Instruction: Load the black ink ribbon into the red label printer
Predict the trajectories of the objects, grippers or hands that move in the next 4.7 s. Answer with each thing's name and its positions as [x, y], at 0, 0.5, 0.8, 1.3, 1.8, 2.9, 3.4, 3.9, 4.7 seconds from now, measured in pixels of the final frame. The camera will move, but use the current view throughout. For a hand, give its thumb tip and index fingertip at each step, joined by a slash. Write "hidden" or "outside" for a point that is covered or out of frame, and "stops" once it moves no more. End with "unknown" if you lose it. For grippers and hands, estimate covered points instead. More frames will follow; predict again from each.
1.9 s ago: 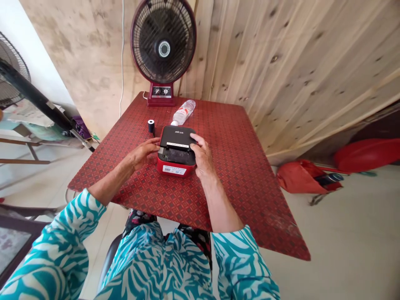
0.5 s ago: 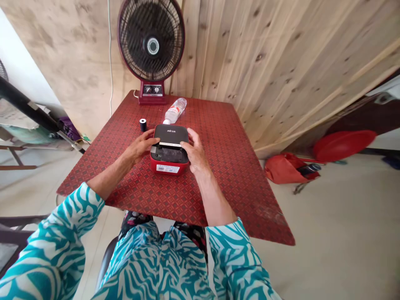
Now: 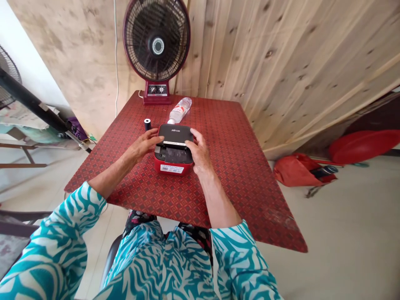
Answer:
black ink ribbon roll: hidden hidden hidden [176, 140] [172, 147] [162, 149] [175, 141] [175, 140] [175, 149]
left hand: [164, 137]/[162, 129] [167, 145]/[167, 131] [168, 130]/[169, 124] [167, 138]/[165, 134] [170, 141]/[171, 134] [162, 148]/[168, 141] [168, 142]/[174, 140] [169, 146]/[173, 139] [167, 150]/[170, 151]
right hand: [185, 141]/[188, 129] [186, 135]/[186, 129] [189, 128]/[189, 122] [192, 118]/[189, 115] [192, 117]/[189, 114] [192, 121]/[189, 116] [195, 113]/[190, 111] [194, 111]/[190, 110] [196, 120]/[191, 120]

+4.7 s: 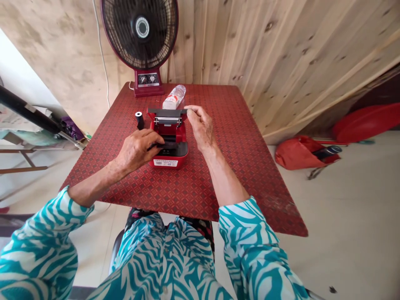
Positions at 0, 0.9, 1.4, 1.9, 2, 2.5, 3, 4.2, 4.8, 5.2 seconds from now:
black ink ribbon roll: [168, 142] [167, 148] hidden hidden hidden hidden [166, 140] [177, 128] [126, 128] [129, 128]
left hand: [159, 145]/[162, 145] [157, 159]/[163, 160] [152, 132]/[149, 125] [155, 137]/[156, 127] [153, 137]/[155, 128] [148, 144]/[154, 130] [149, 144]/[152, 129] [159, 132]/[164, 124] [127, 132]/[123, 126] unknown
right hand: [187, 109]/[182, 110] [187, 129]/[181, 131] [183, 133]/[181, 134] [180, 134]/[183, 120] [180, 134]/[183, 122] [190, 136]/[184, 132] stops

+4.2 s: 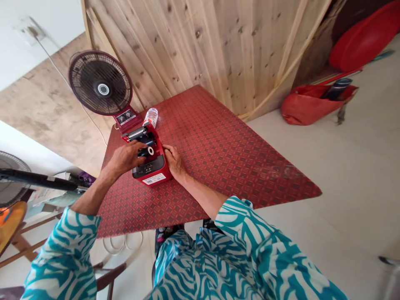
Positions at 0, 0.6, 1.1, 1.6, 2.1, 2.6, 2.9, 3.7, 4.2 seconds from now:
black ink ribbon roll: [146, 152] [118, 166] stops
black ink ribbon roll: [128, 153] [128, 153] [124, 155] [118, 159] [149, 155] stops
left hand: [142, 158]/[144, 150] [123, 168]/[119, 164] unknown

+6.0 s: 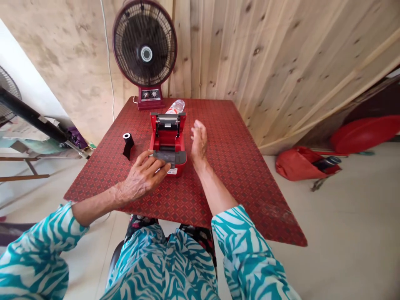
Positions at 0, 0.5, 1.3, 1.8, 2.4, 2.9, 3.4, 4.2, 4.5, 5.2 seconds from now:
black ink ribbon roll: [166, 152] [165, 156] hidden hidden [168, 149] [165, 149] [169, 146] [138, 122] [140, 124] [143, 129]
left hand: [164, 170]/[170, 167] [163, 174]/[172, 169] [154, 145]/[153, 136] [154, 155]/[157, 140] [153, 156]/[157, 140] [158, 148]/[162, 143] [169, 149]/[170, 149] [139, 127]/[143, 117] unknown
right hand: [195, 127]/[192, 121] [188, 140]/[180, 138] [182, 146]/[183, 134] unknown

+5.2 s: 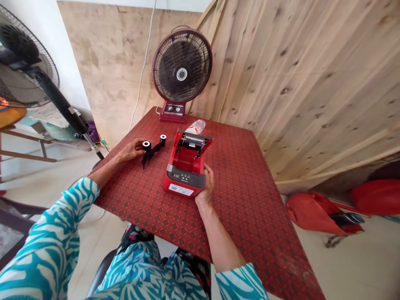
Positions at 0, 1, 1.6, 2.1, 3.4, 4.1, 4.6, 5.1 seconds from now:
black ink ribbon roll: [147, 149] [188, 163] [193, 168] [193, 171] hidden hidden hidden hidden
left hand: [146, 153]/[146, 145] [180, 163]/[185, 164] [183, 171]/[185, 170] [182, 182]/[183, 183] [172, 161]/[174, 156] [174, 159]/[172, 145] [173, 159]/[174, 148] unknown
right hand: [205, 170]/[201, 166] [203, 167]/[199, 161] [203, 168]/[199, 162] [203, 169]/[198, 163] [201, 161]/[202, 154] [199, 162]/[203, 151] [200, 162]/[203, 152] [204, 164]/[203, 157]

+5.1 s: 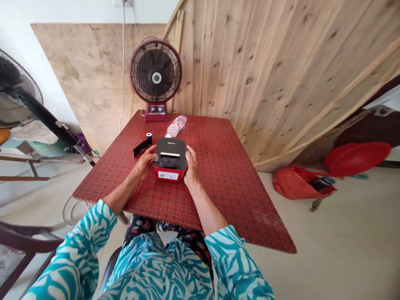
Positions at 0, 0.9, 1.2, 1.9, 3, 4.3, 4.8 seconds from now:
black ink ribbon roll: hidden [171, 149] [171, 149] [170, 150] [126, 137] hidden [139, 139]
black ink ribbon roll: [149, 138] [149, 138] [149, 138] [149, 138] [149, 138] [147, 140] [167, 153]

